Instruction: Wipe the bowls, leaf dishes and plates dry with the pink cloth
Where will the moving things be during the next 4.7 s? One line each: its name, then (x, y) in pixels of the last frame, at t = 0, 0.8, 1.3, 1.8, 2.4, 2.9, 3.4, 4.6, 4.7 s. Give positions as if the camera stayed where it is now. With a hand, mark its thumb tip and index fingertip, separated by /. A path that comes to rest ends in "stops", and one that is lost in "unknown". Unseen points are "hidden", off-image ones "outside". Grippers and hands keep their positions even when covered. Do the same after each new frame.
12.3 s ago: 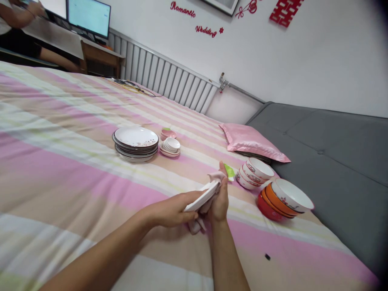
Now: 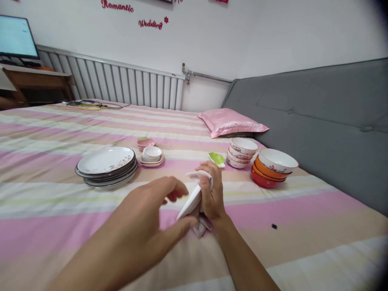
white plate: (190, 202) (192, 194) (187, 193) (181, 207) (176, 211) (175, 212) (177, 211) (180, 207) (181, 206)
pink cloth: (200, 210) (198, 206) (208, 219) (207, 222) (204, 229) (197, 226) (202, 222) (192, 212) (192, 215)
left hand: (190, 223)/(184, 197) (191, 204)/(196, 204) (191, 198)/(192, 187) (174, 187)/(180, 188) (162, 186)/(177, 185) stops
right hand: (204, 176)/(196, 171) (196, 181)/(195, 162) (213, 168)/(206, 159) (181, 193)/(186, 177) (174, 203)/(170, 188) (170, 230)/(159, 210) (196, 220)/(183, 215) (165, 208)/(148, 193) (169, 203)/(154, 191)

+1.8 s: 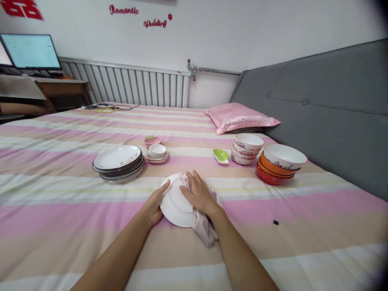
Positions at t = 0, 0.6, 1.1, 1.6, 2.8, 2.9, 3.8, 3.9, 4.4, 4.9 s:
white plate: (181, 200) (176, 204) (175, 205) (177, 204) (176, 199) (177, 199) (184, 199) (185, 199) (188, 190) (176, 191)
pink cloth: (205, 215) (201, 221) (193, 217) (198, 215) (186, 205) (186, 207) (200, 217) (201, 217) (198, 215) (185, 214)
left hand: (174, 182)/(181, 183) (164, 182)/(178, 181) stops
right hand: (180, 188)/(187, 173) (174, 197)/(171, 183) (169, 220)/(160, 202) (193, 212)/(181, 207) (163, 200)/(148, 187) (166, 196)/(153, 185) (203, 168)/(198, 167) (204, 169)/(200, 168) (215, 168)/(208, 166) (180, 186)/(180, 174)

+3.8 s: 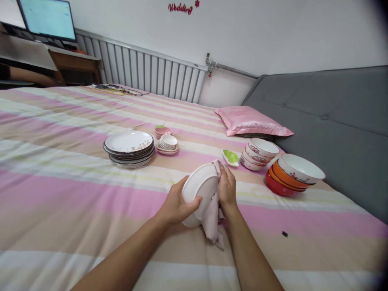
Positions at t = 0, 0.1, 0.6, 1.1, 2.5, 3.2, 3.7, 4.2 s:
white plate: (199, 192) (199, 192) (205, 184) (195, 183) (194, 176) (196, 179) stops
left hand: (200, 196)/(201, 179) (199, 194)/(199, 178) (199, 195)/(198, 180) (199, 188)/(193, 181) (186, 175)/(178, 167) (190, 180)/(187, 163) (186, 177)/(184, 161) (187, 178)/(186, 163)
right hand: (221, 165)/(214, 163) (221, 166)/(214, 164) (237, 166)/(227, 163) (204, 178)/(202, 166) (219, 166)/(216, 163) (211, 171)/(207, 166) (217, 166)/(213, 168) (214, 168)/(221, 155)

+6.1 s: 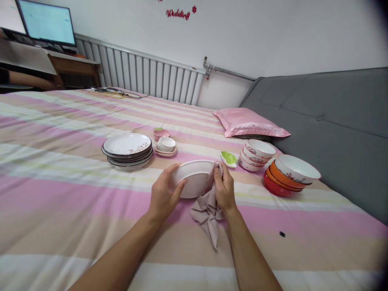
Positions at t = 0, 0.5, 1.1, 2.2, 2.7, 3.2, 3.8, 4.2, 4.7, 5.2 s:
white plate: (194, 179) (193, 181) (191, 178) (182, 174) (185, 172) (198, 179) (195, 180) (192, 178) stops
left hand: (184, 180)/(180, 166) (185, 182)/(182, 168) (181, 176)/(176, 163) (166, 169)/(159, 160) (172, 170)/(163, 160) unknown
right hand: (216, 168)/(212, 167) (214, 171)/(209, 167) (213, 169)/(210, 166) (203, 173)/(199, 168) (208, 171)/(206, 167) (215, 169)/(213, 162) (204, 173)/(204, 165) (208, 172)/(208, 165) (210, 170)/(210, 172) (212, 170)/(214, 159)

